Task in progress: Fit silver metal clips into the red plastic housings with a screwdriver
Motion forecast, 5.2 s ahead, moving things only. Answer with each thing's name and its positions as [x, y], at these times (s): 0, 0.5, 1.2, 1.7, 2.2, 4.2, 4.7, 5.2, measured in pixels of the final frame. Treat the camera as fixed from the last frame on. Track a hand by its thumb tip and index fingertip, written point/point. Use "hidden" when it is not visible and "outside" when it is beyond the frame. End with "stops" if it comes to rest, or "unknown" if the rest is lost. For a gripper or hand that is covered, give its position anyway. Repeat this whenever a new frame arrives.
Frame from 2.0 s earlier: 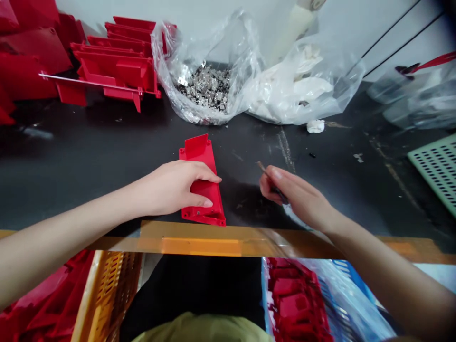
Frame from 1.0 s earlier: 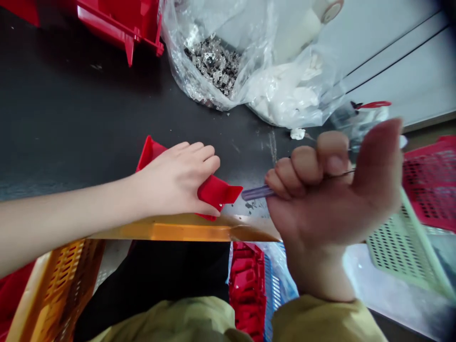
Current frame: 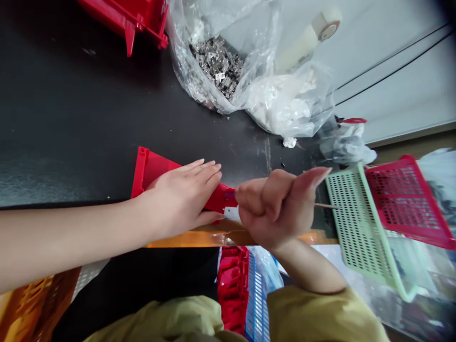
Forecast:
purple-handled screwdriver: [271, 200] [272, 175] [282, 218] [265, 236] [308, 235] hidden [276, 219] [274, 224]
right hand: [319, 155]/[275, 217] [389, 91]/[298, 171] [365, 164]/[297, 240] [314, 229]/[252, 268] [417, 216]/[325, 263] unknown

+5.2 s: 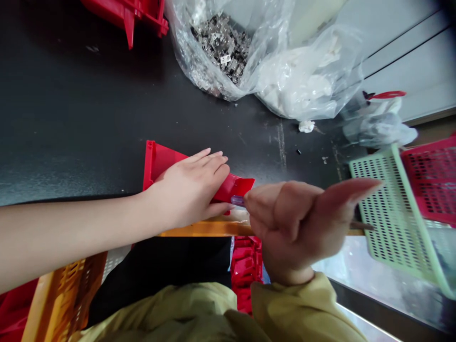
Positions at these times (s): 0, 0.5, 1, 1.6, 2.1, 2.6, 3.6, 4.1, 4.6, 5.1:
purple-handled screwdriver: [289, 212] [275, 209] [352, 234] [295, 213] [276, 202] [268, 199] [296, 174] [288, 170] [301, 171] [304, 172]
right hand: [347, 182]/[281, 238] [304, 175]/[268, 239] unknown

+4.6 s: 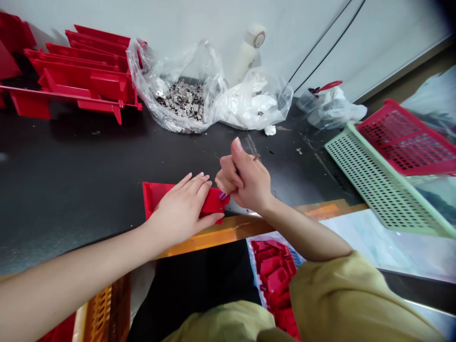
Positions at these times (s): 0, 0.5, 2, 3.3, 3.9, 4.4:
purple-handled screwdriver: [237, 179] [236, 179] [311, 198] [364, 242] [255, 190] [234, 191]
left hand: [223, 216]/[212, 187] [223, 216]/[212, 189] [231, 223]/[223, 197] [230, 249]/[223, 208] [212, 232]/[221, 207] [215, 230]/[222, 207]
right hand: [234, 136]/[243, 186] [228, 145]/[239, 192] [347, 149]/[324, 199] outside/[378, 236] [273, 127]/[253, 178] [229, 136]/[227, 184]

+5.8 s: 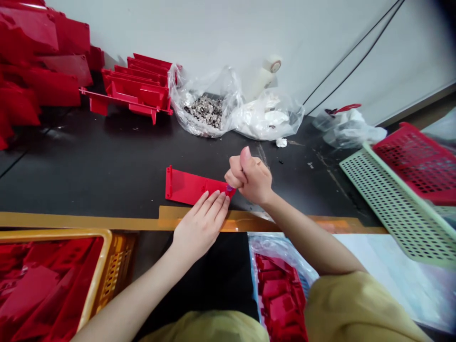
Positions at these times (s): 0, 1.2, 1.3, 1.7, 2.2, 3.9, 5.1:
red plastic housing: [199, 189] [198, 191] [197, 191] [194, 191] [194, 188] [141, 106] [141, 106]
purple-handled screwdriver: [239, 177] [243, 170] [244, 170] [236, 171] [266, 151] [252, 154] hidden
left hand: [219, 219]/[229, 198] [220, 215]/[229, 197] [221, 216]/[230, 197] [221, 216]/[228, 198] [219, 218]/[227, 199] [55, 214]/[42, 223] [214, 206]/[223, 173]
right hand: [245, 146]/[246, 182] [253, 136]/[253, 175] [249, 141]/[250, 178] [223, 148]/[234, 179] [278, 113]/[274, 144] [257, 123]/[254, 142] [238, 142]/[241, 145]

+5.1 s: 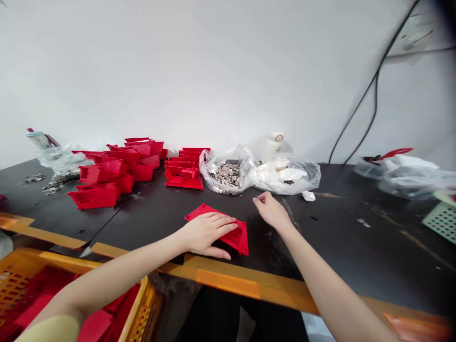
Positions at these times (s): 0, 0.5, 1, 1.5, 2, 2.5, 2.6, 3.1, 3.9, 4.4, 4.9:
red plastic housing: [219, 229] [225, 222] [222, 225] [222, 228] [215, 230] [221, 246] [221, 247] [246, 242] [242, 247] stops
small silver metal clip: hidden hidden hidden hidden hidden [249, 208] [248, 204] [249, 203] [245, 204] [239, 211] [239, 211]
left hand: [230, 259]/[237, 226] [234, 246]/[243, 222] [226, 227]/[235, 213] [218, 210]/[229, 207] [222, 219]/[211, 216] [225, 215]/[212, 221] [227, 214]/[218, 218] [231, 221]/[233, 218] stops
right hand: [255, 199]/[258, 201] [248, 196]/[247, 194] [224, 180]/[227, 179] [227, 181]/[230, 181] [235, 176]/[232, 176] [247, 203]/[246, 198] [246, 204]/[243, 199] [248, 200]/[249, 200] [244, 204]/[243, 200] [241, 211]/[238, 210] [241, 209]/[248, 210]

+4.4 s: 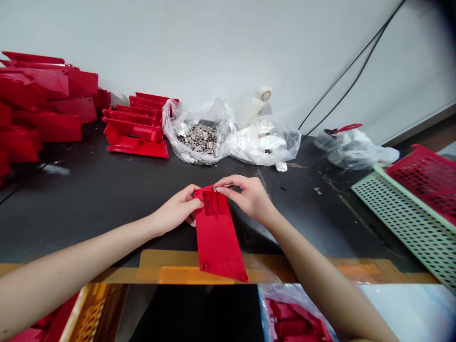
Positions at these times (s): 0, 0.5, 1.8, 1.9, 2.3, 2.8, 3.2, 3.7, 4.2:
right hand: [218, 189]/[214, 188] [218, 187]/[226, 187] [219, 190]/[228, 197] [220, 189]/[228, 197] [221, 191]/[215, 185] [257, 149]/[261, 148] [256, 154]/[259, 153] [263, 150]/[265, 150] [223, 144]/[223, 148]

